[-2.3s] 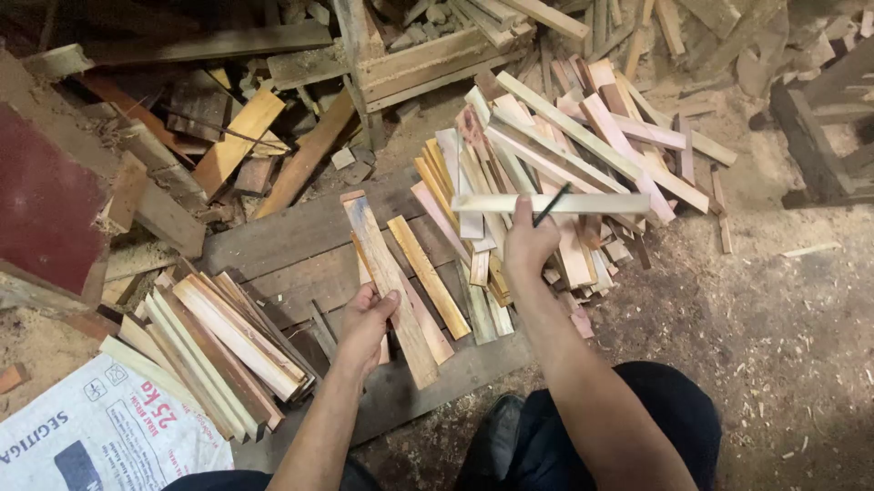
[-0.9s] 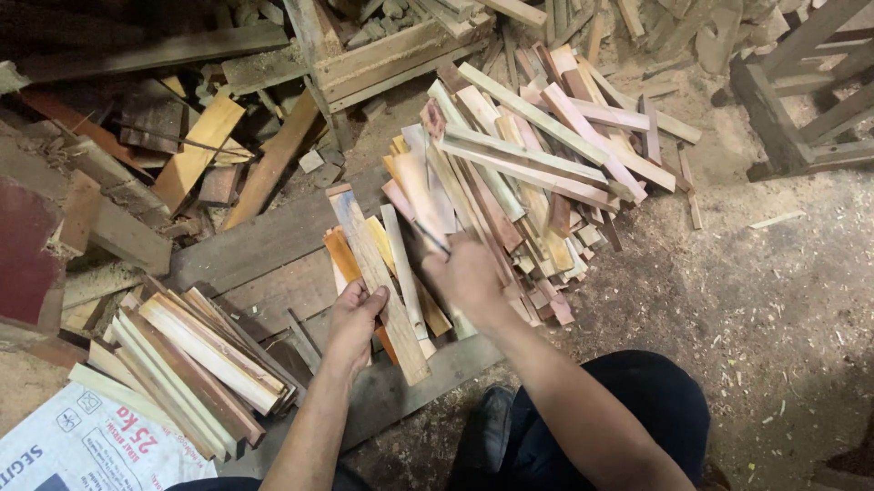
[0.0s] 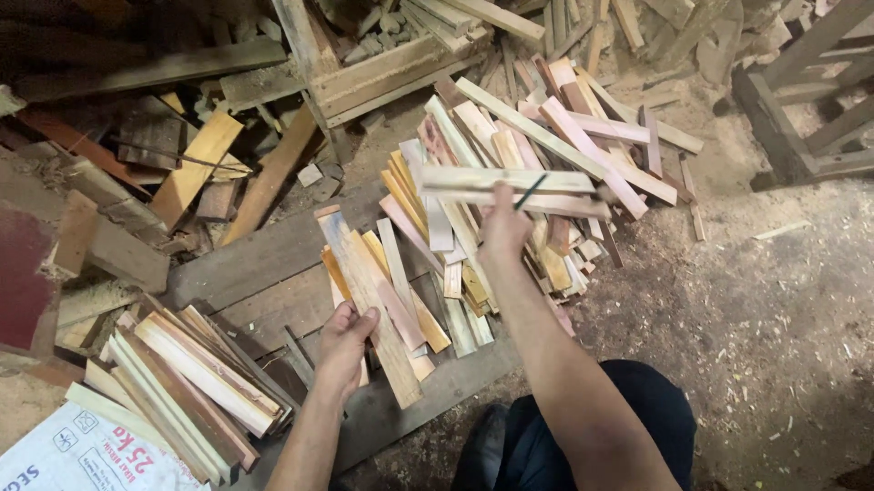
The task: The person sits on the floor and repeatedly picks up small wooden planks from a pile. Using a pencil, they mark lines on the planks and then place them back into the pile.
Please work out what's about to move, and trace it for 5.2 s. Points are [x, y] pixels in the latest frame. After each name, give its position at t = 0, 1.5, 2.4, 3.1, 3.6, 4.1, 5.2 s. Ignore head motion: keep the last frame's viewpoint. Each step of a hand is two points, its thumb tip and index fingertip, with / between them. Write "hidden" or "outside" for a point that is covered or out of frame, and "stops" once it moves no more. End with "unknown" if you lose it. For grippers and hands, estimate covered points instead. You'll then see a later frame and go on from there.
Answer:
dark green pencil: [530, 191] [419, 250] [419, 271] [423, 245] [382, 292] [429, 241] [399, 292]
tan plank with blue-gray stain: [369, 307] [340, 313] [336, 319] [292, 305] [257, 293] stops
pink plank with dark red knot: [445, 164] [445, 164] [445, 164] [402, 245] [374, 298] stops
light tan plank: hidden [363, 249] hidden [318, 335] stops
thin grayish plank: hidden hidden [391, 226] [349, 264] [349, 264] [349, 264] hidden
pale lavender plank: [429, 195] [429, 195] [429, 195] [429, 195] [429, 195] [407, 207] [366, 280]
left hand: [373, 312]/[371, 309] [353, 314]/[352, 310] [350, 316]/[349, 310] [306, 309]/[304, 300] [266, 309]/[253, 297] [308, 359]/[268, 349] [313, 337]/[309, 327]
right hand: [499, 180]/[493, 201] [412, 291]/[434, 278] [411, 293]/[429, 285] [410, 283]/[439, 272] [373, 313]/[401, 307] [418, 266]/[445, 263] [406, 329]/[429, 321]

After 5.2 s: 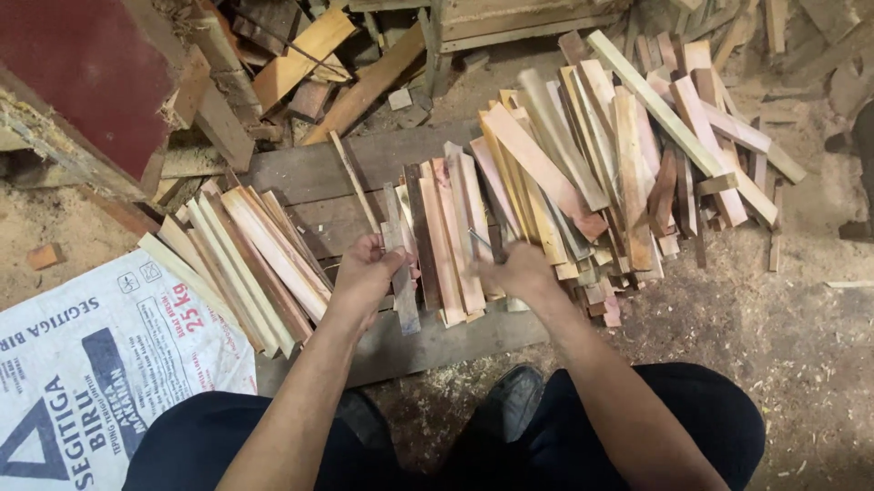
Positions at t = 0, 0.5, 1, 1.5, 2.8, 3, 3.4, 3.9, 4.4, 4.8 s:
dark green pencil: [481, 239] [535, 192] [561, 191] [557, 194] [545, 211] [476, 259] [466, 260] [479, 256] [498, 253] [465, 289]
metal ruler: [402, 266] [399, 265] [426, 252] [428, 255] [415, 278] [417, 268] [422, 250] [424, 252] [452, 237] [398, 265]
wide pale yellow plank: hidden hidden hidden [527, 145] [494, 185] [431, 236] [421, 235] [447, 244] [433, 249] [411, 240]
wide salmon plank: [544, 172] [526, 171] [477, 226] [477, 226] hidden hidden hidden hidden hidden hidden
left hand: [405, 252]/[402, 243] [407, 256]/[403, 245] [419, 256]/[415, 243] [424, 257]/[420, 243] [437, 246]/[447, 234] [433, 245]/[435, 232] [425, 254]/[426, 241] [432, 257]/[440, 236] [438, 256]/[425, 240] [440, 262]/[424, 227]
right hand: [479, 275]/[498, 275] [538, 217]/[556, 210] [545, 218]/[574, 215] [542, 216]/[565, 223] [522, 236]/[529, 260] [459, 275]/[475, 307] [449, 267]/[466, 299] [458, 260]/[461, 258] [461, 260]/[484, 242] [460, 283]/[465, 256]

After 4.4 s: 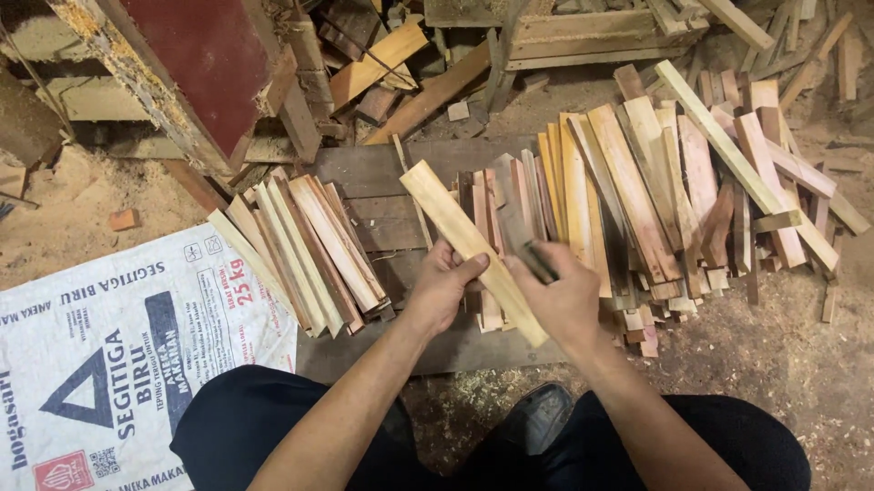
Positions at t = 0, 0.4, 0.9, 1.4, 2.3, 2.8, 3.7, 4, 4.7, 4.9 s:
dark green pencil: [541, 262] [506, 292] [515, 308] [512, 310] [536, 304] [560, 300] [528, 311] [593, 287] [567, 285] [565, 278]
metal ruler: [518, 232] [473, 249] [475, 252] [475, 251] [449, 231] [474, 247] [477, 251] [501, 273] [484, 271] [477, 267]
wide pale yellow plank: [474, 254] [457, 242] [462, 246] [463, 245] [441, 226] [463, 239] [466, 242] [491, 267] [480, 270] [473, 266]
left hand: [481, 259]/[470, 244] [487, 263]/[473, 229] [496, 270]/[485, 234] [494, 269]/[483, 237] [460, 241]/[450, 211] [489, 247]/[477, 230] [496, 269]/[489, 238] [511, 291]/[502, 259] [506, 295]/[497, 262] [490, 287]/[482, 261]
right hand: [504, 265]/[528, 251] [501, 286]/[510, 261] [503, 283]/[511, 267] [502, 284]/[512, 267] [517, 282]/[527, 266] [518, 286]/[536, 265] [501, 290]/[515, 276] [547, 247]/[537, 228] [508, 239]/[489, 243] [505, 237]/[487, 246]

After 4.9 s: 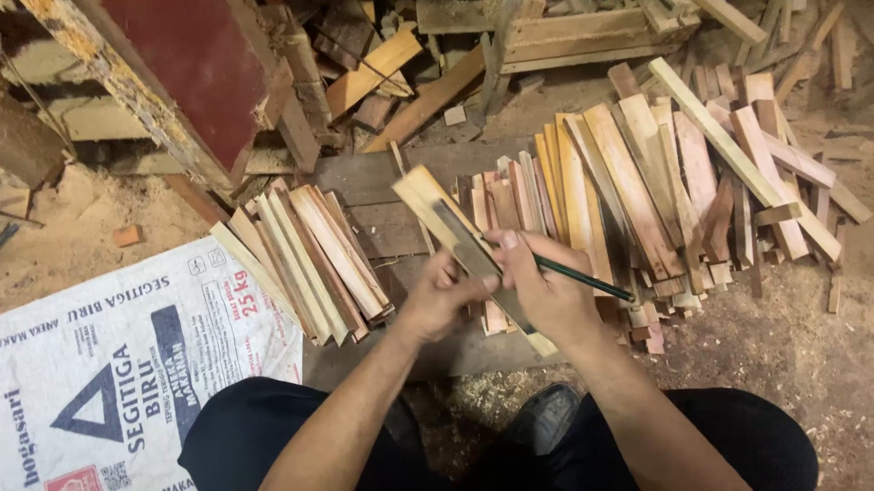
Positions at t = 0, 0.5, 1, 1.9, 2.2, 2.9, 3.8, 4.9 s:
dark green pencil: [568, 273] [601, 307] [610, 297] [638, 291] [593, 291] [515, 315] hidden [520, 263]
metal ruler: [479, 263] [440, 231] [454, 243] [506, 290] [513, 300] [436, 247] [320, 282] [503, 231]
wide pale yellow plank: [475, 262] [438, 229] [447, 236] [503, 282] [509, 293] [432, 252] [310, 242] [330, 245]
left hand: [493, 284]/[484, 257] [447, 244]/[442, 209] [468, 255]/[458, 225] [511, 312]/[507, 289] [514, 324]/[514, 296] [454, 255]/[436, 235] [292, 245]/[293, 248] [468, 263]/[463, 252]
right hand: [508, 232]/[489, 242] [546, 279]/[528, 288] [571, 262]/[557, 269] [589, 248]/[566, 251] [545, 245]/[520, 241] [474, 293]/[476, 279] [364, 273]/[358, 268] [502, 268]/[524, 261]

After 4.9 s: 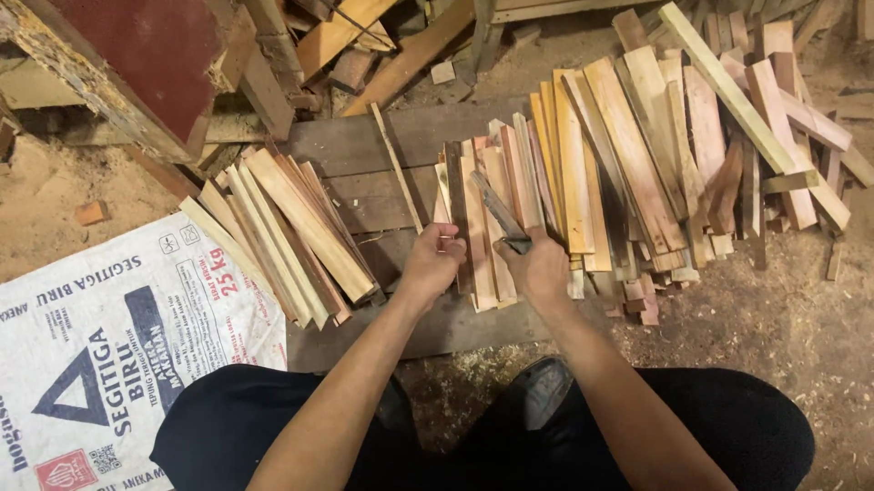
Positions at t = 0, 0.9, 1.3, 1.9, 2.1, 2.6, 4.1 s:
dark green pencil: [516, 243] [542, 249] [544, 247] [499, 284] [498, 285] [500, 288] [555, 275]
metal ruler: [498, 209] [503, 179] [480, 217] [447, 223] [447, 224] [449, 225] [415, 217]
whitish narrow plank: [445, 198] [437, 218] [441, 214] [443, 219] [443, 219] [444, 221] [411, 207]
left hand: [460, 245]/[455, 233] [441, 227]/[425, 208] [444, 215]/[425, 206] [479, 247]/[464, 203] [480, 250]/[467, 207] [481, 251]/[467, 207] [444, 236]/[434, 195]
right hand: [497, 249]/[521, 240] [507, 227]/[524, 206] [491, 239]/[492, 233] [474, 264]/[480, 240] [474, 266]/[479, 243] [475, 266]/[482, 245] [503, 244]/[485, 250]

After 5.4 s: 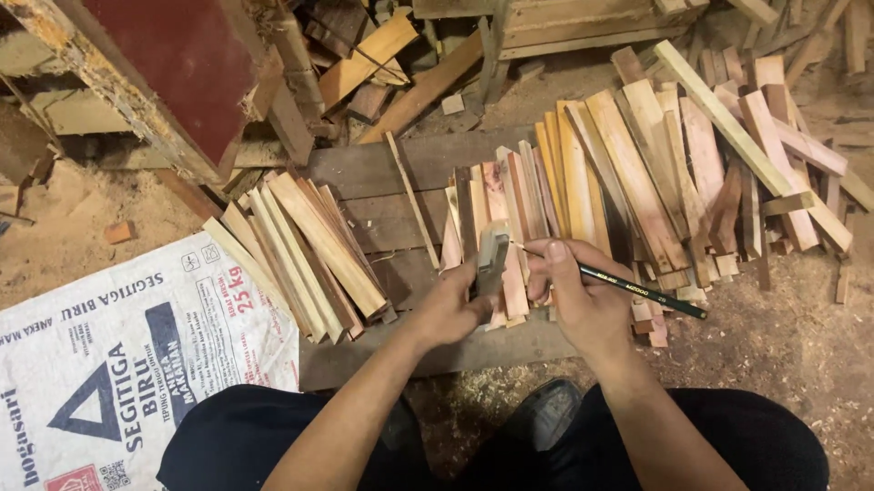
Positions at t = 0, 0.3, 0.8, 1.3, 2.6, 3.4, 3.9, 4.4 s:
dark green pencil: [617, 282] [601, 280] [491, 289] [382, 268] hidden [558, 245] [513, 287] [513, 282]
metal ruler: [492, 270] [490, 275] [424, 262] [290, 261] [532, 238] [545, 193] [488, 222] [450, 238]
whitish narrow plank: [492, 266] [490, 271] [437, 270] [329, 253] [320, 243] stops
pink plank with dark red knot: [501, 218] [501, 218] [501, 218] [501, 218] [502, 235] [524, 226] [444, 229] [420, 220]
left hand: [487, 306]/[490, 282] [487, 306]/[490, 286] [448, 273]/[436, 249] [307, 257]/[296, 256] [509, 290]/[495, 285] [512, 308]/[506, 296] [472, 261]/[461, 239] [450, 239]/[433, 209]
right hand: [550, 240]/[527, 248] [543, 236]/[526, 250] [462, 290]/[460, 278] [354, 271]/[355, 258] [521, 283]/[536, 268] [529, 233]/[542, 218] [498, 267]/[509, 234] [497, 278]/[512, 248]

